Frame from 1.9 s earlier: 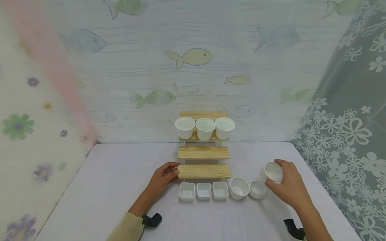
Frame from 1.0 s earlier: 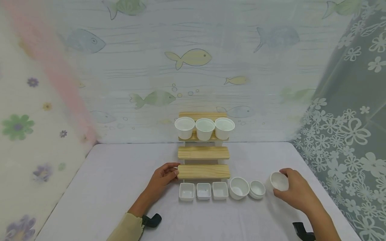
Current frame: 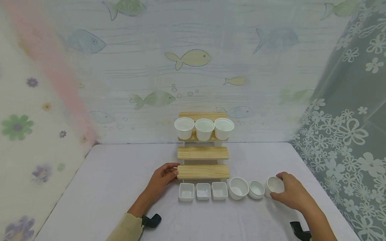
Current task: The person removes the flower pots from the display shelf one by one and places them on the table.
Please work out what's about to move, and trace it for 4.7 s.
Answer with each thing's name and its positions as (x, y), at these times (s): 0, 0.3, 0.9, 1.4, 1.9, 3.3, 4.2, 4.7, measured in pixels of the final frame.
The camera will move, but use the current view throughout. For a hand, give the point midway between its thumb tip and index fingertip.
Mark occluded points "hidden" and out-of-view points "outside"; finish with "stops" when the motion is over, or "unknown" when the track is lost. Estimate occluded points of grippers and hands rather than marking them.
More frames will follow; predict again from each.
left hand: (177, 168) (177, 169) (177, 169) (178, 169) (177, 169) (179, 176) (179, 177) (183, 185)
right hand: (272, 185) (271, 184) (271, 181) (266, 170) (260, 161) (246, 145) (235, 137) (234, 138)

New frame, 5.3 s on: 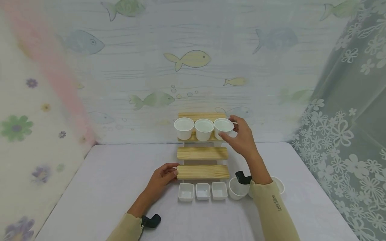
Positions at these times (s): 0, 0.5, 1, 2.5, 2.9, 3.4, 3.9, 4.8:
tall round white pot: (224, 129) (225, 128) (229, 131) (210, 161) (207, 172) (198, 184) (191, 196) (185, 209)
right hand: (223, 125) (224, 125) (227, 129) (207, 159) (204, 171) (195, 184) (188, 196) (182, 211)

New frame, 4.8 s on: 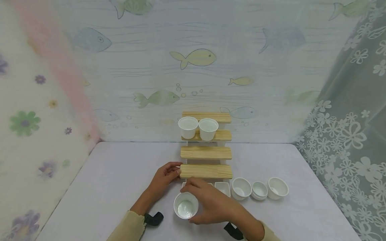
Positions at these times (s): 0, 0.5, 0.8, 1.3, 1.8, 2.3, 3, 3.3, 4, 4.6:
right hand: (183, 207) (183, 209) (183, 209) (181, 205) (181, 202) (185, 184) (196, 167) (199, 158) (202, 132) (201, 121)

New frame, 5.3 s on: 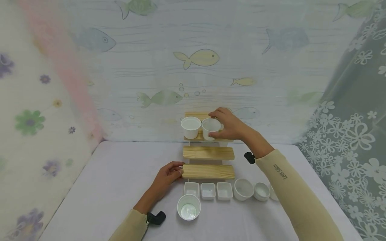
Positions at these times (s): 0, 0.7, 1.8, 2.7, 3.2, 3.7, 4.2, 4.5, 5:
tall round white pot: (211, 129) (213, 129) (216, 142) (211, 153) (209, 162) (208, 173) (205, 183) (205, 187) (205, 192)
left hand: (182, 167) (183, 168) (183, 168) (181, 157) (180, 153) stops
right hand: (207, 125) (210, 126) (212, 141) (205, 150) (202, 159) (201, 169) (198, 179) (198, 182) (199, 188)

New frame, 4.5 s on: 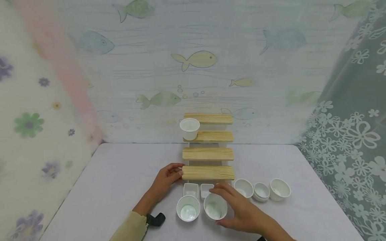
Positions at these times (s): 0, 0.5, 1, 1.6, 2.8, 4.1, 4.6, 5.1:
tall round white pot: (215, 207) (216, 213) (217, 217) stops
tall round white pot: (190, 129) (190, 129) (190, 129) (190, 129) (190, 129) (190, 132) (192, 132) (195, 136)
right hand: (210, 206) (212, 213) (214, 218) (212, 207) (198, 144) (188, 130) (190, 130) (193, 133)

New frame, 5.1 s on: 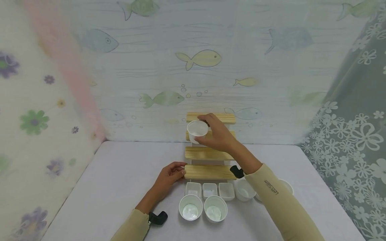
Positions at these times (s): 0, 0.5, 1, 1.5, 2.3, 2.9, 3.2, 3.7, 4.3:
tall round white pot: (197, 131) (208, 137) (213, 149) (222, 162) (236, 185) (245, 201) (247, 209) (248, 214) (246, 216)
right hand: (195, 128) (205, 135) (211, 149) (218, 161) (232, 183) (240, 200) (240, 209) (242, 216) (241, 219)

